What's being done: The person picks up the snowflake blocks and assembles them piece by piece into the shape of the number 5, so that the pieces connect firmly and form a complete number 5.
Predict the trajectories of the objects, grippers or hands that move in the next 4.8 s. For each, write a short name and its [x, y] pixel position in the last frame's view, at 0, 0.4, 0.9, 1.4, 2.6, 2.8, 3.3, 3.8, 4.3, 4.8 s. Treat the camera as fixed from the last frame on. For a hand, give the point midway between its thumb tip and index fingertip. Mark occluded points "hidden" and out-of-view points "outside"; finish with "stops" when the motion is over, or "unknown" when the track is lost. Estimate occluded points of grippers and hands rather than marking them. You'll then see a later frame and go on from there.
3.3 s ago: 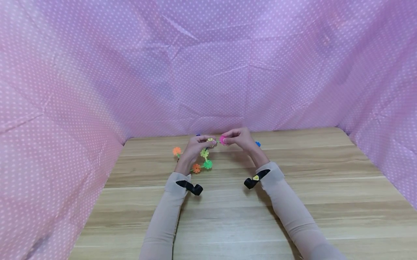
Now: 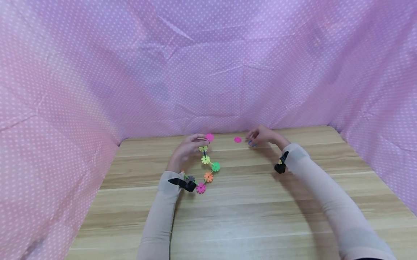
blue snowflake block: [251, 143] [250, 143] [251, 143] [250, 146] [227, 142] [222, 140] [214, 136] stops
right hand: [248, 142] [249, 144] [250, 145] [250, 148] [227, 142] [223, 140] [215, 136] stops

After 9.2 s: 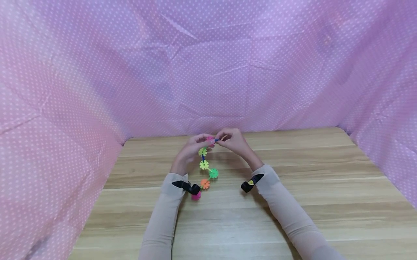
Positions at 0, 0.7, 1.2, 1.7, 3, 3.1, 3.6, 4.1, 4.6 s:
pink snowflake block: [243, 141] [243, 141] [243, 141] [241, 141] [240, 145] [237, 145] [228, 134] [221, 135] [220, 136]
right hand: [215, 141] [223, 134] [239, 136] [241, 142] [239, 145] [237, 144] [227, 134] [220, 134] [218, 135]

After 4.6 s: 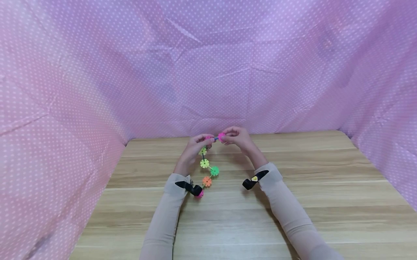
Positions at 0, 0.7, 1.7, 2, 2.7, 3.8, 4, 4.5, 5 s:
multicolored snowflake block assembly: [205, 164] [203, 163] [203, 163] [203, 165] [200, 166] [196, 165] stops
pink snowflake block: [208, 137] [208, 138] [208, 138] [207, 139] [204, 140] hidden hidden [200, 147] [196, 146]
blue snowflake block: [216, 139] [216, 140] [216, 140] [216, 141] [212, 140] hidden hidden [203, 140] [199, 137]
pink snowflake block: [222, 136] [221, 139] [221, 140] [220, 140] [217, 139] [210, 139] [211, 140] [209, 141] [205, 137]
dark brown snowflake block: hidden hidden hidden hidden hidden [208, 145] [208, 146] [208, 147] [214, 151]
left hand: [212, 139] [212, 139] [214, 139] [213, 139] [211, 140] [205, 138] [205, 140] [204, 141] [202, 138]
right hand: [220, 136] [220, 138] [219, 138] [218, 138] [216, 140] [211, 148] [209, 148] [207, 150] [214, 151]

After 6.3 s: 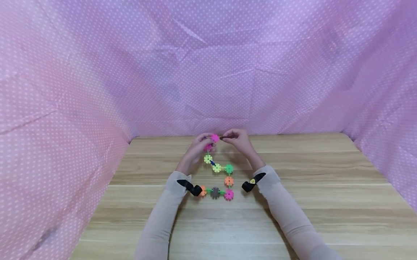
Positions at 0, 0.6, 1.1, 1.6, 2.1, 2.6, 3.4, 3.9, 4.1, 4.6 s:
multicolored snowflake block assembly: [217, 168] [217, 169] [216, 170] [219, 171] [219, 172] [220, 172] [218, 174] [212, 174] [210, 176] [209, 177]
pink snowflake block: [208, 147] [210, 148] [209, 149] [209, 151] [208, 151] [208, 151] [205, 153] [196, 158] [194, 159] [192, 163]
pink snowflake block: [215, 139] [216, 138] [214, 139] [215, 139] [215, 141] [215, 141] [212, 142] [202, 145] [198, 147] [196, 150]
dark brown snowflake block: [222, 138] [222, 138] [222, 140] [222, 140] [221, 141] [221, 141] [218, 143] [207, 145] [204, 146] [202, 149]
left hand: [213, 139] [215, 138] [214, 139] [215, 141] [215, 141] [215, 141] [212, 144] [202, 147] [199, 149] [198, 152]
right hand: [222, 139] [221, 139] [220, 140] [221, 140] [221, 141] [219, 141] [218, 143] [214, 139] [210, 140] [203, 140]

